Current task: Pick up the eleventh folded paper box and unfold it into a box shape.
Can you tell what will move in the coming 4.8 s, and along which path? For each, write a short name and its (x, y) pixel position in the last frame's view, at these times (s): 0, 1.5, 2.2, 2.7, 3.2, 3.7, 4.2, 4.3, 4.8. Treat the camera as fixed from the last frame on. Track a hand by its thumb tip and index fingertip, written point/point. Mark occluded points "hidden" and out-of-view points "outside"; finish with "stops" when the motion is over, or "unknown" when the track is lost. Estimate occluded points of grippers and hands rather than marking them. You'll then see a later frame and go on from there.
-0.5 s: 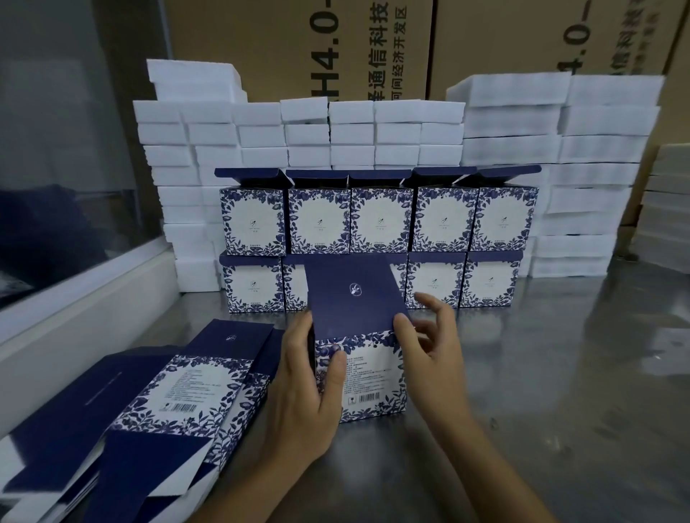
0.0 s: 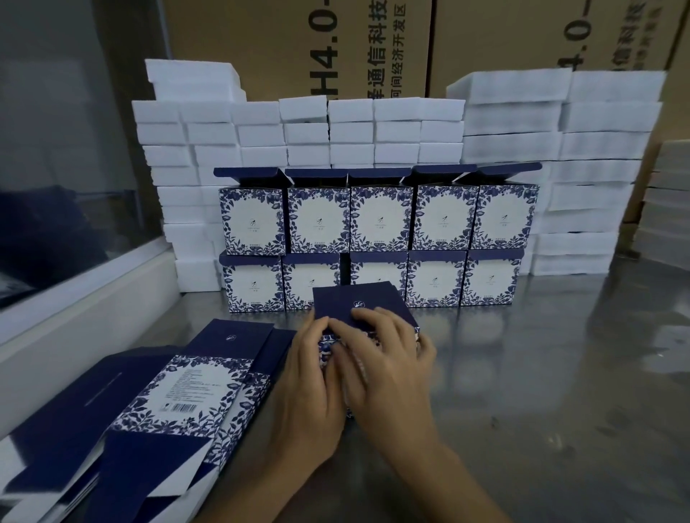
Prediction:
navy and white floral paper box: (362, 340) (369, 355) (364, 349) (346, 355) (365, 358) (362, 355) (362, 356) (364, 354) (368, 352)
left hand: (338, 352)/(327, 313) (340, 357)/(327, 314) (314, 349)/(318, 315) (331, 346)/(300, 302) (347, 358)/(310, 303) (333, 349)/(335, 315) (328, 340)/(333, 318) (328, 340)/(333, 317) (330, 339)/(333, 311)
right hand: (342, 344)/(335, 325) (422, 326)/(413, 323) (410, 331)/(399, 348) (374, 346)/(374, 323) (396, 327)/(382, 306) (353, 340)/(349, 324) (366, 332)/(371, 324) (378, 332)/(382, 323) (409, 327)/(412, 318)

